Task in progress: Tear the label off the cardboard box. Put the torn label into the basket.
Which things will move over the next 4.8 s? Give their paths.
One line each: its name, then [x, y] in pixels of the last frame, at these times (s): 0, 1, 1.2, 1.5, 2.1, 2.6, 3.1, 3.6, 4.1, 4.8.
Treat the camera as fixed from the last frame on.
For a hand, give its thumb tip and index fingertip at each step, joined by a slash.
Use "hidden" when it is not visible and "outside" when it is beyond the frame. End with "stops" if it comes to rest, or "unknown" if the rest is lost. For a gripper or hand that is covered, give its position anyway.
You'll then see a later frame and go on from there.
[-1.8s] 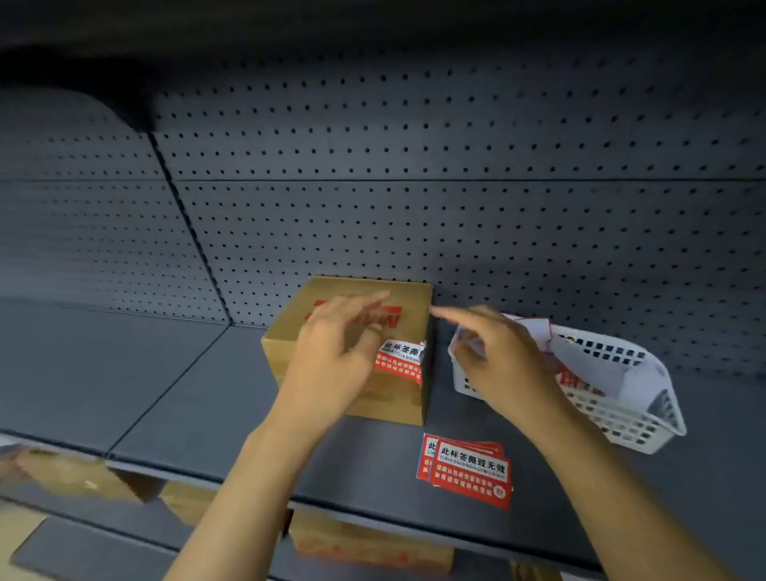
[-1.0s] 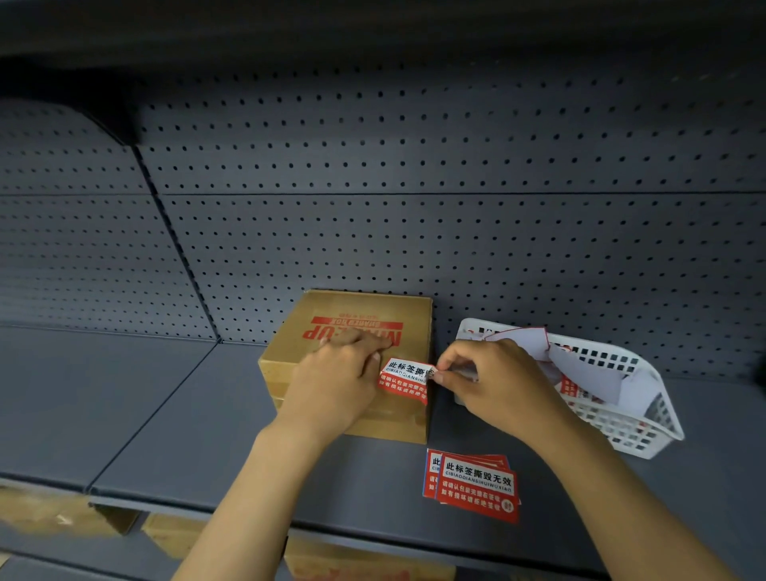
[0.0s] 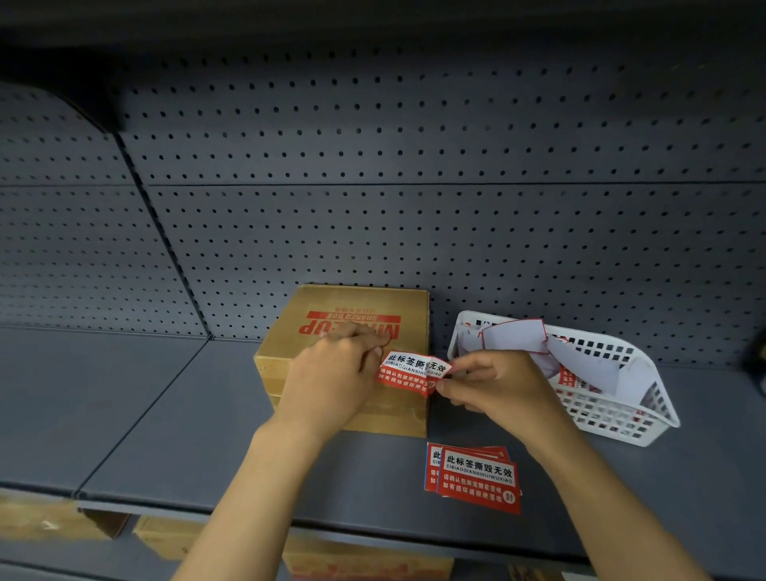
red and white label (old): [413, 373] [424, 342] [430, 343] [441, 332] [420, 317] [434, 342] [561, 345] [615, 340] [579, 327] [564, 359]
left hand: [376, 342]/[388, 331] [354, 280]/[396, 315] [407, 328]/[416, 324] [414, 331]/[425, 327] [414, 314]/[433, 309] [465, 340]/[459, 293] [551, 319]/[546, 313] [600, 320]/[608, 288] [557, 319]/[578, 283] [518, 333]/[542, 316]
right hand: [435, 385]/[439, 367] [449, 343]/[466, 358] [451, 340]/[470, 352] [477, 301]/[488, 274] [429, 328]/[418, 306] [446, 338]/[438, 346] [565, 327]/[548, 328] [625, 333]/[628, 325] [640, 305]/[621, 289] [577, 348]/[562, 344]

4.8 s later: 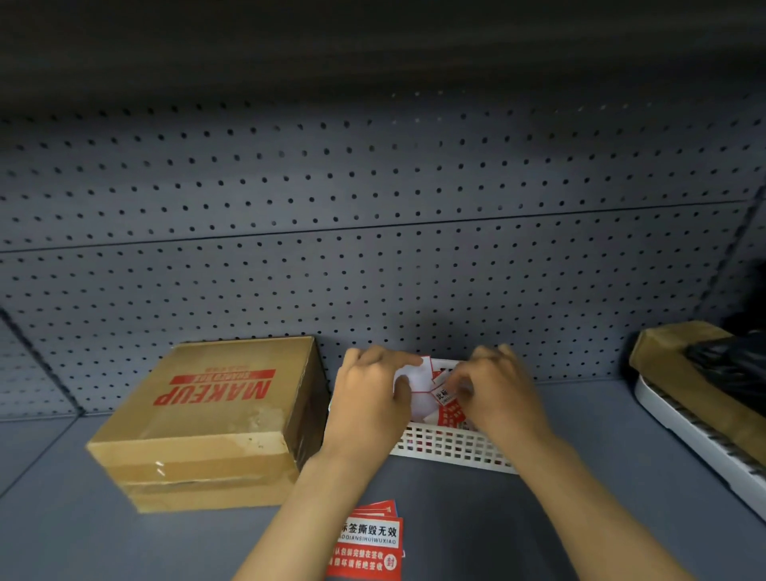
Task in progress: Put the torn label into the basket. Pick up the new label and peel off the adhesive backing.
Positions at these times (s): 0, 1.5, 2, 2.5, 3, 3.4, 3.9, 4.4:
red and white label (new): [366, 547] [362, 563] [325, 546] [224, 519] [211, 563] [192, 565] [187, 566] outside
left hand: [393, 377]/[417, 355] outside/[276, 541] [251, 545]/[261, 539] [207, 545]/[235, 524] [190, 550]/[207, 568] outside outside outside
right hand: [458, 382]/[444, 379] [349, 541]/[346, 539] [301, 516]/[290, 534] outside outside outside outside outside

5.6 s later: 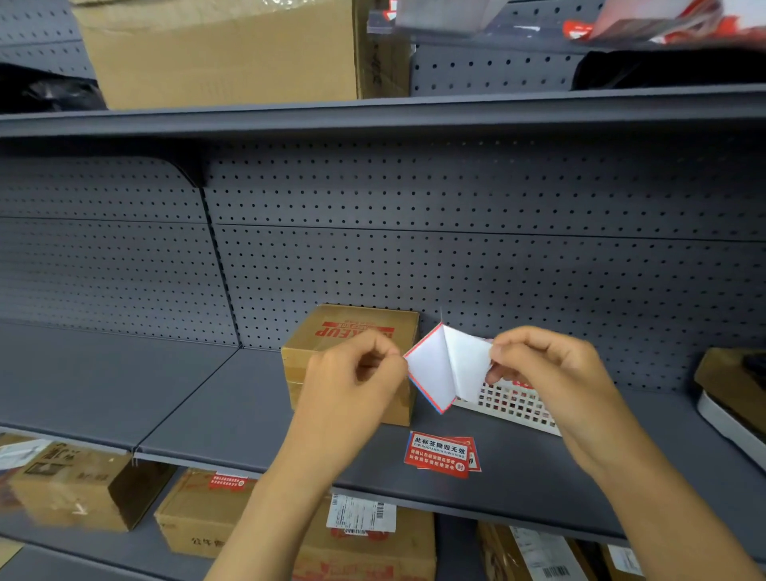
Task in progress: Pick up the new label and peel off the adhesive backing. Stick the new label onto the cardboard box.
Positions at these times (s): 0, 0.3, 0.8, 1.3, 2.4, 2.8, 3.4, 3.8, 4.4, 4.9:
red and white label (new): [431, 367] [452, 355] [489, 340] hidden [346, 375] [326, 391] [336, 388] stops
white backing paper: [470, 363] [515, 357] [613, 344] [596, 362] [571, 388] stops
left hand: [394, 362]/[399, 380] [409, 343]/[401, 364] [471, 323]/[485, 335] [545, 335]/[555, 332] [328, 363]/[333, 363] [308, 380]/[300, 385] [320, 377]/[309, 385] [319, 371]/[306, 384] [311, 370]/[284, 371] [319, 372]/[315, 342]
right hand: [493, 351]/[482, 359] [557, 346]/[548, 353] [659, 339]/[652, 343] [633, 347]/[623, 347] [372, 372]/[375, 376] [344, 384]/[350, 391] [355, 382]/[362, 389] [356, 379]/[362, 385] [360, 378]/[375, 395] [345, 371]/[372, 395]

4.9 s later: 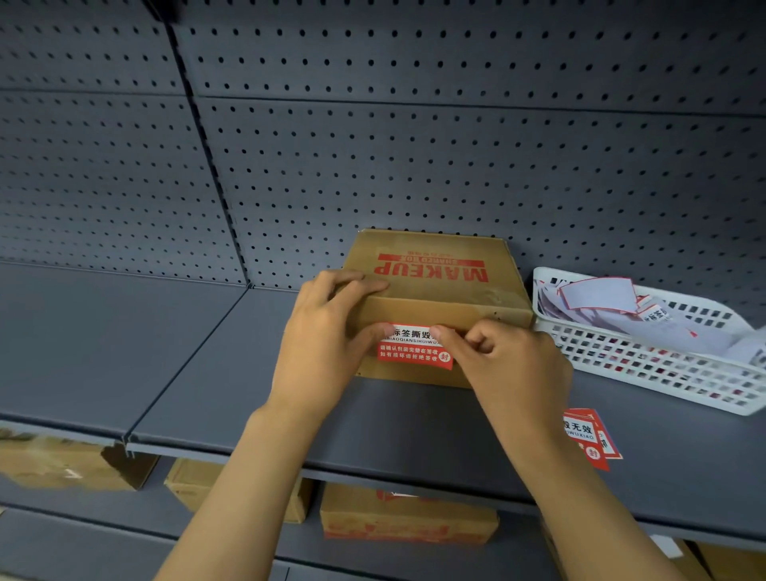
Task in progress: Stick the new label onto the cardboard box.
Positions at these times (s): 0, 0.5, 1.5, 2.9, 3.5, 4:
left hand: [390, 328]/[382, 284] [404, 346]/[383, 287] [388, 355]/[382, 285] [388, 359]/[383, 286] [410, 360]/[387, 285] [365, 340]/[360, 287]
right hand: [434, 328]/[471, 359] [412, 342]/[456, 370] [452, 350]/[493, 380] [440, 363]/[484, 386] [417, 367]/[464, 390] [492, 370]/[538, 410]

